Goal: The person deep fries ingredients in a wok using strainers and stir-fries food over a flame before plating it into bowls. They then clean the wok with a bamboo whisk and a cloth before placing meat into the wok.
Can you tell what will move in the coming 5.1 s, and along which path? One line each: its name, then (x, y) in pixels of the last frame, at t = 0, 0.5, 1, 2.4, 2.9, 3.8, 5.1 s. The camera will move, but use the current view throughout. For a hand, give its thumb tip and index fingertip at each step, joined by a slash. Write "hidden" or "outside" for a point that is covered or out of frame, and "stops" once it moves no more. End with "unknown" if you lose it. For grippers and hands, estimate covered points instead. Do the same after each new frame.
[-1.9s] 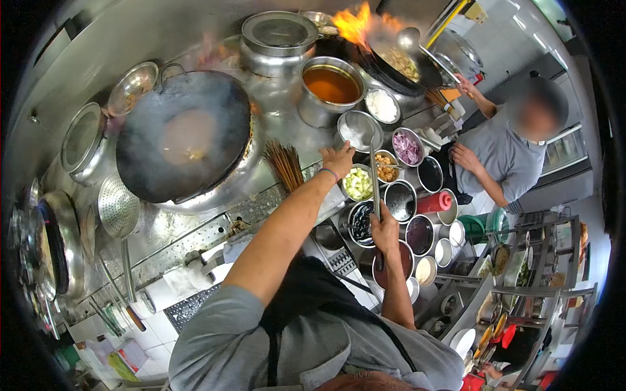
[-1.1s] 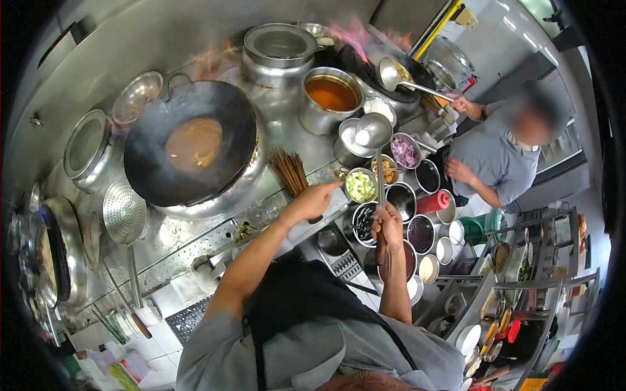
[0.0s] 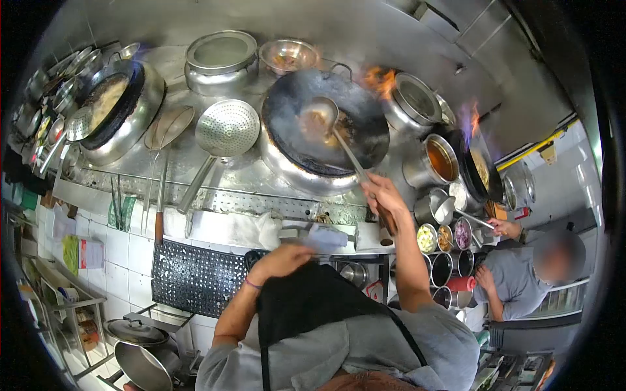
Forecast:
wire mesh strainer: (169, 128) (169, 128) (169, 128) (169, 128) (170, 129) hidden (85, 108)
left hand: (307, 258)/(313, 251) (333, 272)/(333, 270) (339, 251)/(336, 250) (206, 332)/(206, 334) (109, 257)/(110, 257) unknown
right hand: (365, 183)/(360, 180) (370, 190)/(365, 179) (381, 195)/(381, 176) (152, 198)/(157, 184) (145, 193)/(162, 173) (132, 173)/(134, 152) (71, 182)/(75, 168)

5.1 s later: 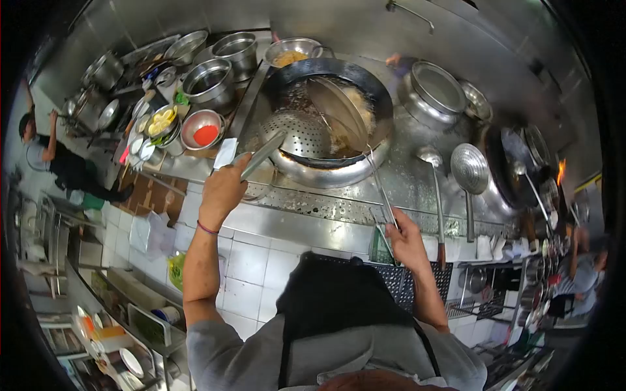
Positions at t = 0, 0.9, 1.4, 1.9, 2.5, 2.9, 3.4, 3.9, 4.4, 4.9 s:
wire mesh strainer: (339, 113) (368, 106) (343, 113) (351, 109) (357, 126) (346, 123) (338, 105) (348, 92) (359, 79) (368, 61)
perforated steel skimmer: (296, 135) (281, 133) (282, 133) (288, 135) (284, 134) (284, 135) (290, 136) (291, 102) (313, 95) (317, 105)
left hand: (240, 183)/(248, 155) (222, 169)/(229, 140) (227, 172)/(234, 143) (231, 175)/(238, 149) (221, 164)/(234, 138) (219, 166)/(232, 143) (237, 181)/(241, 151) (245, 172)/(234, 147) (314, 152)/(309, 157) (311, 162)/(306, 167)
right hand: (389, 227)/(387, 207) (403, 174)/(404, 173) (373, 174)/(372, 173) (390, 173)/(393, 170) (393, 186)/(397, 180) (374, 179)/(378, 177) (376, 177)/(376, 178) unknown

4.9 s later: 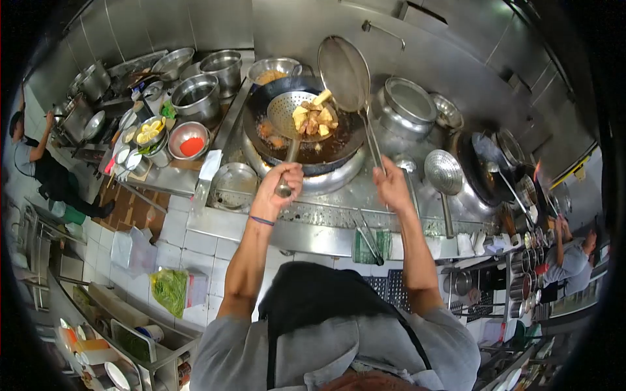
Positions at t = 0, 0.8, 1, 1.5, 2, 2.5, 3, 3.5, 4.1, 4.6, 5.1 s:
wire mesh strainer: (344, 75) (350, 115) (349, 114) (348, 120) (348, 76) (323, 123) (323, 123) (323, 123) (323, 123) (323, 123) (342, 97)
perforated steel skimmer: (298, 116) (265, 85) (257, 89) (255, 96) (268, 110) (328, 90) (502, 147) (516, 152) (467, 89) (241, 152) (233, 188)
left hand: (294, 164)/(291, 168) (253, 142)/(259, 142) (247, 149)/(254, 147) (248, 160)/(256, 157) (257, 171)/(264, 168) (295, 157)/(310, 154) (475, 161)/(477, 165) (493, 179)/(492, 177) (456, 161)/(447, 148) (295, 219)/(290, 219) (261, 232)/(262, 234)
right hand: (375, 173)/(373, 161) (365, 203)/(361, 193) (366, 205)/(363, 195) (384, 199)/(381, 188) (368, 181)/(370, 162) (369, 194)/(377, 179) (447, 263)/(444, 255) (466, 271)/(466, 264) (455, 242)/(452, 233) (358, 211)/(366, 181) (383, 177)/(379, 170)

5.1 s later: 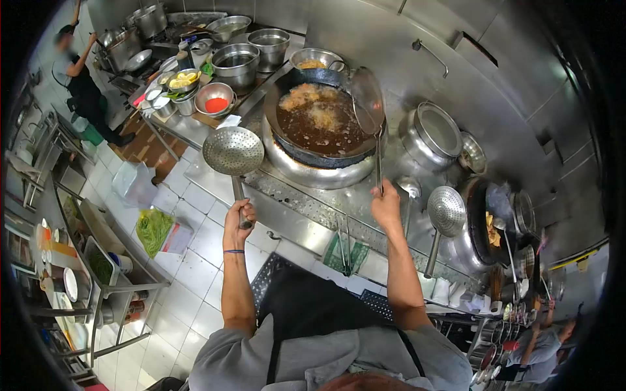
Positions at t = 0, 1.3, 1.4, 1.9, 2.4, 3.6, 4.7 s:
wire mesh strainer: (367, 102) (323, 108) (317, 109) (300, 99) (256, 105) (398, 181) (401, 183)
perforated steel skimmer: (234, 151) (244, 135) (246, 132) (242, 126) (237, 134) (237, 148) (236, 145)
left hand: (244, 200)/(244, 202) (240, 200)/(244, 194) (242, 197)/(245, 191) (239, 195)/(241, 189) (235, 196)/(238, 191) (249, 198)/(252, 202) (264, 192)/(268, 193)
right hand: (377, 189)/(376, 181) (347, 173)/(345, 171) (347, 177)/(345, 174) (355, 181)/(350, 173) (328, 191)/(320, 174) (383, 243)/(390, 232) (349, 225)/(342, 215)

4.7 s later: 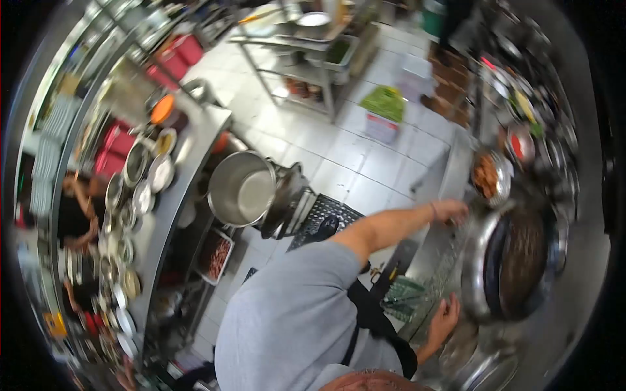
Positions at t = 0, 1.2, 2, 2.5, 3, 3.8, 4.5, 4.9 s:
perforated steel skimmer: (492, 177) (116, 162) (159, 131) (424, 144) (490, 176) (493, 182) stops
left hand: (466, 212)/(465, 216) (142, 193)/(146, 196) (183, 189)/(181, 188) (371, 200)/(369, 201) (457, 183)/(458, 192) (407, 198)/(412, 205) (333, 203)/(326, 207) (246, 196)/(251, 196)
right hand: (445, 299)/(452, 291) (309, 263)/(313, 252) (326, 276)/(331, 265) (378, 294)/(387, 285) (418, 315)/(426, 310) (385, 303)/(392, 303) (396, 293)/(397, 302) (404, 289)/(403, 300)

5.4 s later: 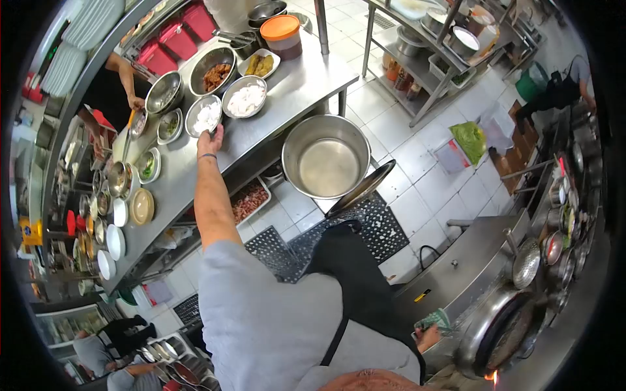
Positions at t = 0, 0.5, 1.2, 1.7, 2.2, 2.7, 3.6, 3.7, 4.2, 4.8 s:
metal tongs: (440, 327) (441, 342) outside outside outside outside (457, 379) (466, 375) (506, 358) (504, 337)
steel bowl of floured white cubes: (203, 116) (285, 172) (467, 354) (468, 353) (471, 343) (475, 346) (486, 342) (489, 342) (504, 316) (512, 318)
left hand: (207, 128)/(210, 122) (269, 188)/(273, 188) (459, 337)/(462, 337) (462, 334)/(464, 337) (467, 327)/(472, 330) (468, 332)/(474, 332) (476, 328)/(484, 327) (480, 328)/(488, 325) (491, 305)/(501, 298) (501, 303)/(511, 297)
right hand: (437, 322)/(431, 325) (430, 352)/(427, 350) outside outside outside outside outside (455, 390)/outside (497, 374)/(499, 375) (499, 359)/(508, 354)

